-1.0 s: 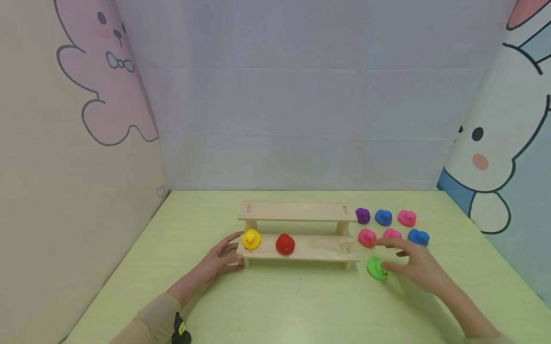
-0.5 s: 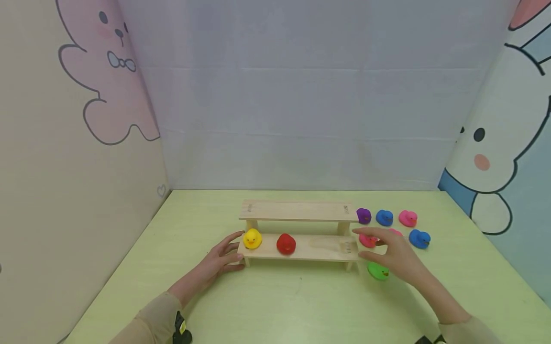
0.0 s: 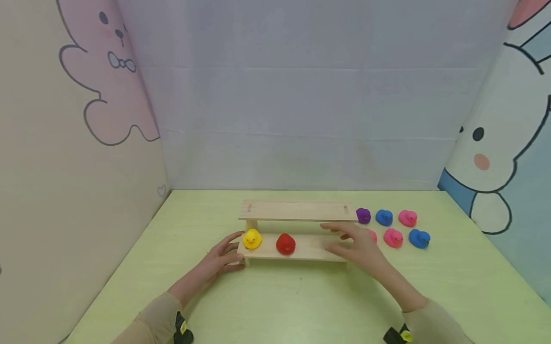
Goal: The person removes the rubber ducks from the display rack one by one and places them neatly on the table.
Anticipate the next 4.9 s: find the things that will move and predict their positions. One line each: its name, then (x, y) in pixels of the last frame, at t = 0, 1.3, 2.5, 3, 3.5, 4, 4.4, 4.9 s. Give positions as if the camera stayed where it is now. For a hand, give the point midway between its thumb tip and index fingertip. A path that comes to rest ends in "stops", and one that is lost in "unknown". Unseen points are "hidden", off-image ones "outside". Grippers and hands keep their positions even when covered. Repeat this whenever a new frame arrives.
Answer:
red rubber duck: (286, 245) (286, 244) (285, 244) (284, 244) (291, 242) (324, 239) (358, 244) (392, 249)
right hand: (323, 236) (281, 243) (284, 243) (283, 243) (290, 240) (324, 239) (360, 245) (394, 252)

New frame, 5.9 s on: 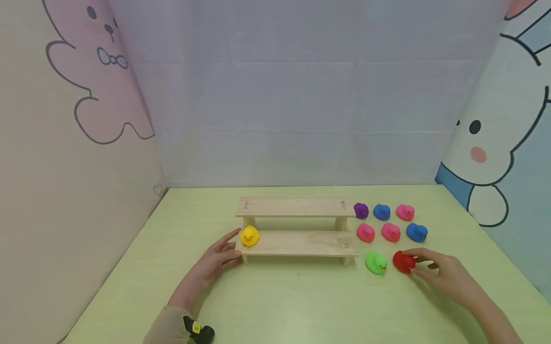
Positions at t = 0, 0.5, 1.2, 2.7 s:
right hand: (405, 263) (404, 262) (405, 261) (371, 240)

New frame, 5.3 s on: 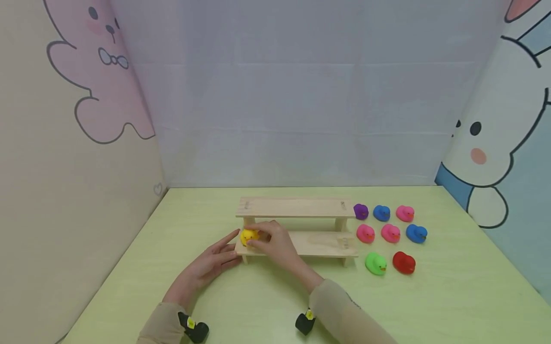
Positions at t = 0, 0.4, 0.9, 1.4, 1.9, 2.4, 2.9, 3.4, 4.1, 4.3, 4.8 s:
yellow rubber duck: (250, 237) (249, 237) (257, 242) (284, 241) (316, 243) (348, 245) (382, 241) (409, 241) (429, 256) (433, 260) (432, 260)
right hand: (245, 235) (246, 235) (253, 239) (282, 240) (317, 242) (351, 245) (386, 242) (413, 241) (429, 255) (431, 260) (432, 260)

